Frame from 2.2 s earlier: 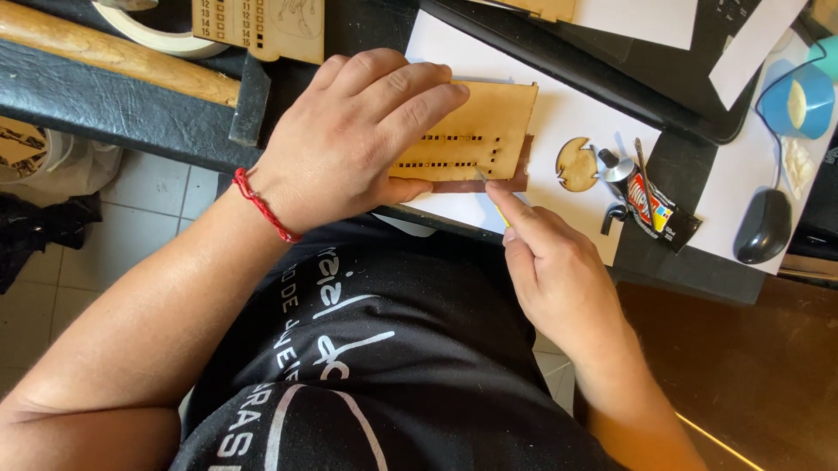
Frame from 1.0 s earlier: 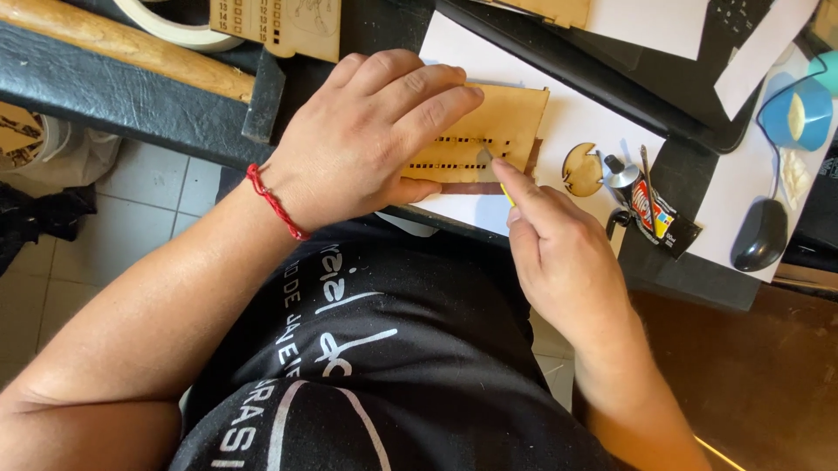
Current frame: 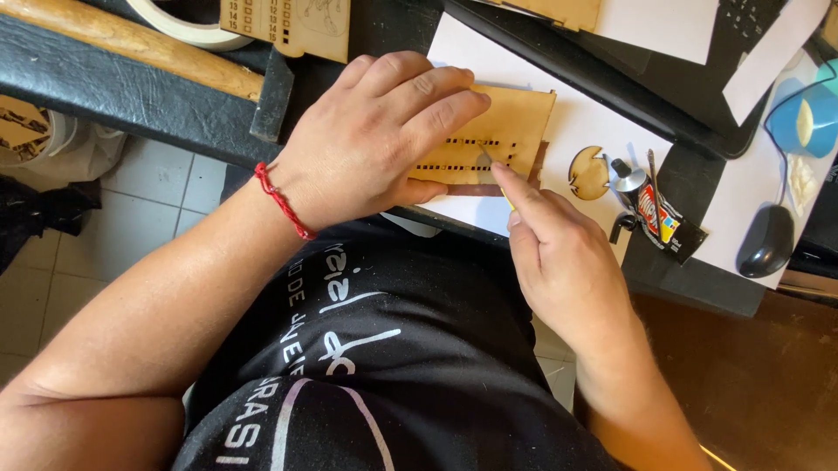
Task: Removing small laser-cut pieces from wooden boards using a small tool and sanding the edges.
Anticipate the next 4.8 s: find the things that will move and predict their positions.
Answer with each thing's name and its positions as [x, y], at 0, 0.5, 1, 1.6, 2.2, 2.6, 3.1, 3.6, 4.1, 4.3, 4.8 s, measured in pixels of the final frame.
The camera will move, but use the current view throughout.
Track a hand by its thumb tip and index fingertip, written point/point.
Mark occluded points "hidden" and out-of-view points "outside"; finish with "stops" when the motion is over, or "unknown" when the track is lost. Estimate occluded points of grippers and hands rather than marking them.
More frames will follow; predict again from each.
yellow utility knife: [511, 203] [518, 203] [518, 203] [545, 205] [565, 256] [531, 261] [521, 265] [507, 259] [512, 238] [513, 241] [481, 238]
left hand: [451, 197]/[479, 98] [446, 201]/[478, 99] [441, 202]/[479, 107] [442, 198]/[475, 114] [456, 196]/[477, 106] [472, 199]/[476, 106] [466, 197]/[478, 107] [452, 201]/[478, 107] [472, 198]/[478, 107] [466, 192]/[477, 108] [454, 185]/[486, 95]
right hand: [520, 220]/[497, 164] [530, 221]/[509, 167] [529, 218]/[505, 165] [564, 227]/[520, 173] [533, 271]/[541, 238] [511, 239]/[502, 208] [499, 249]/[492, 218] [480, 241]/[474, 213] [491, 217]/[488, 186] [495, 222]/[495, 190] [456, 214]/[451, 183]

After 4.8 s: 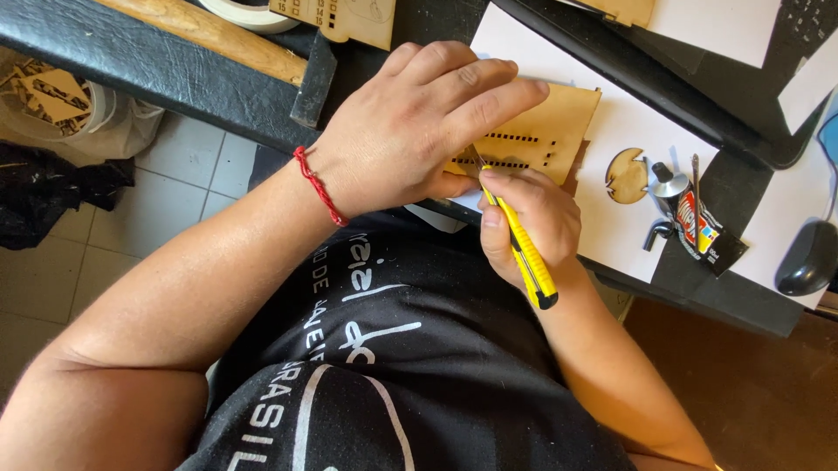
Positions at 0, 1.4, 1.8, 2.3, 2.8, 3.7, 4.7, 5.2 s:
perforated wooden board: [521, 131] [527, 132] [524, 131] [590, 99] [835, 156] outside [764, 248] [776, 274]
yellow utility knife: [517, 235] [513, 254] [577, 271] [738, 197] outside outside [777, 425] [790, 448]
reddish-brown sandpaper: [574, 174] [574, 174] [574, 174] [574, 174] [563, 182] [592, 102] [635, 93] [635, 93]
left hand: [491, 179]/[536, 87] [461, 189]/[534, 85] [491, 196]/[534, 84] [547, 187]/[578, 28] [560, 154]/[581, 115] [567, 95]/[568, 96] [504, 253]/[481, 132] [541, 166]/[562, 93]
right hand: [494, 209]/[489, 177] [486, 229]/[475, 201] [556, 252]/[552, 211] [688, 173]/[741, 165] outside outside [802, 336]/[834, 311] [811, 357]/outside

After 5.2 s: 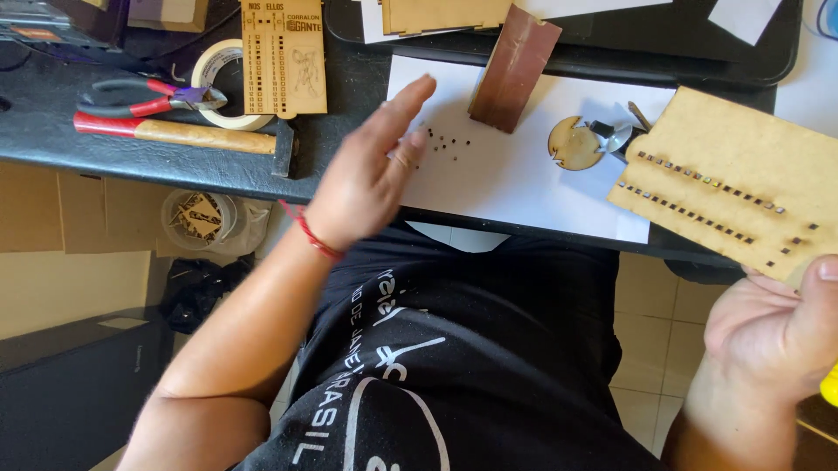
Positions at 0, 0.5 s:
left hand: [415, 146]/[428, 91] [477, 233]/[483, 139]

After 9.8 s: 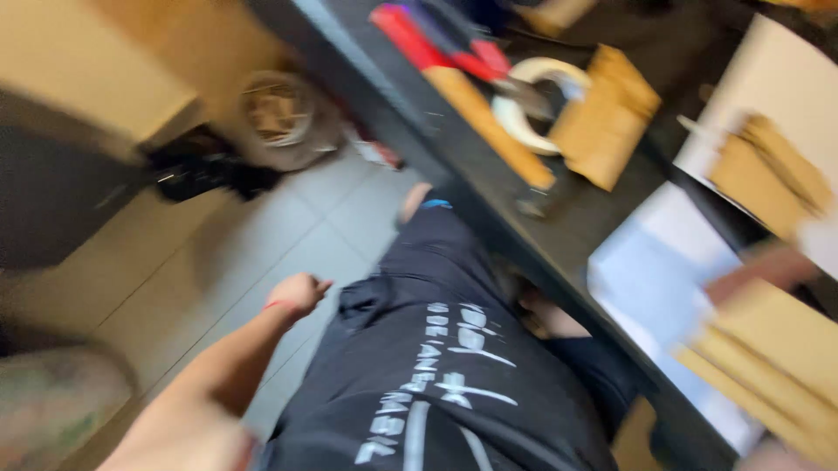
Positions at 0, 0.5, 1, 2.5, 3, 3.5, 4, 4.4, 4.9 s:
perforated wooden board: [779, 366] [725, 359] [733, 393] [472, 258] [375, 273] [365, 273] [369, 276] [375, 267] [376, 254]
yellow utility knife: hidden outside outside [533, 371] [463, 219] [425, 222] [448, 246] [472, 260] [480, 349]
left hand: [329, 281]/[318, 302] [464, 255]/[474, 252] [719, 430]/[752, 433] [446, 256]/[474, 256] [346, 269]/[381, 258] [330, 269]/[370, 254] [337, 266]/[368, 258] [343, 269]/[367, 257] [345, 254]/[360, 248]
right hand: [819, 409]/outside [774, 430]/[818, 453] [748, 452]/[785, 464] [527, 382]/[528, 365] [460, 233]/[465, 221] [435, 220]/[414, 201] [450, 246]/[427, 233] [475, 262]/[456, 248] [475, 344]/[460, 327]

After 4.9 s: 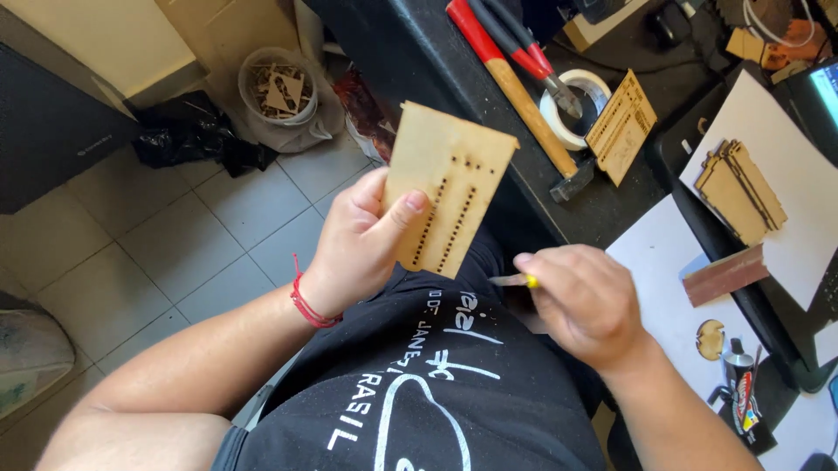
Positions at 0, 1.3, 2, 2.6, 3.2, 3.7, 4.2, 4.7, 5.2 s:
perforated wooden board: [445, 190] [459, 234] [456, 264] [453, 235] [504, 297] [628, 347] [667, 365] [787, 181] [771, 189]
yellow utility knife: [532, 281] [564, 292] [518, 189] [578, 297] [664, 364] [739, 416] [707, 435] [740, 461] [733, 453]
left hand: [420, 185]/[426, 186] [461, 180]/[456, 172] [464, 207]/[462, 202] [432, 149]/[426, 177] [449, 163]/[484, 125] [648, 454]/[705, 329] [722, 309]/[738, 309] [784, 147]/[769, 146] [763, 77]/[720, 85]
right hand: [525, 279]/[515, 261] [568, 299]/[540, 292] [523, 194]/[514, 177] [530, 314]/[532, 263] [694, 363]/[518, 359] [707, 399]/[658, 367] [710, 395]/[679, 376] [753, 428]/[731, 404] [748, 422]/[720, 396]

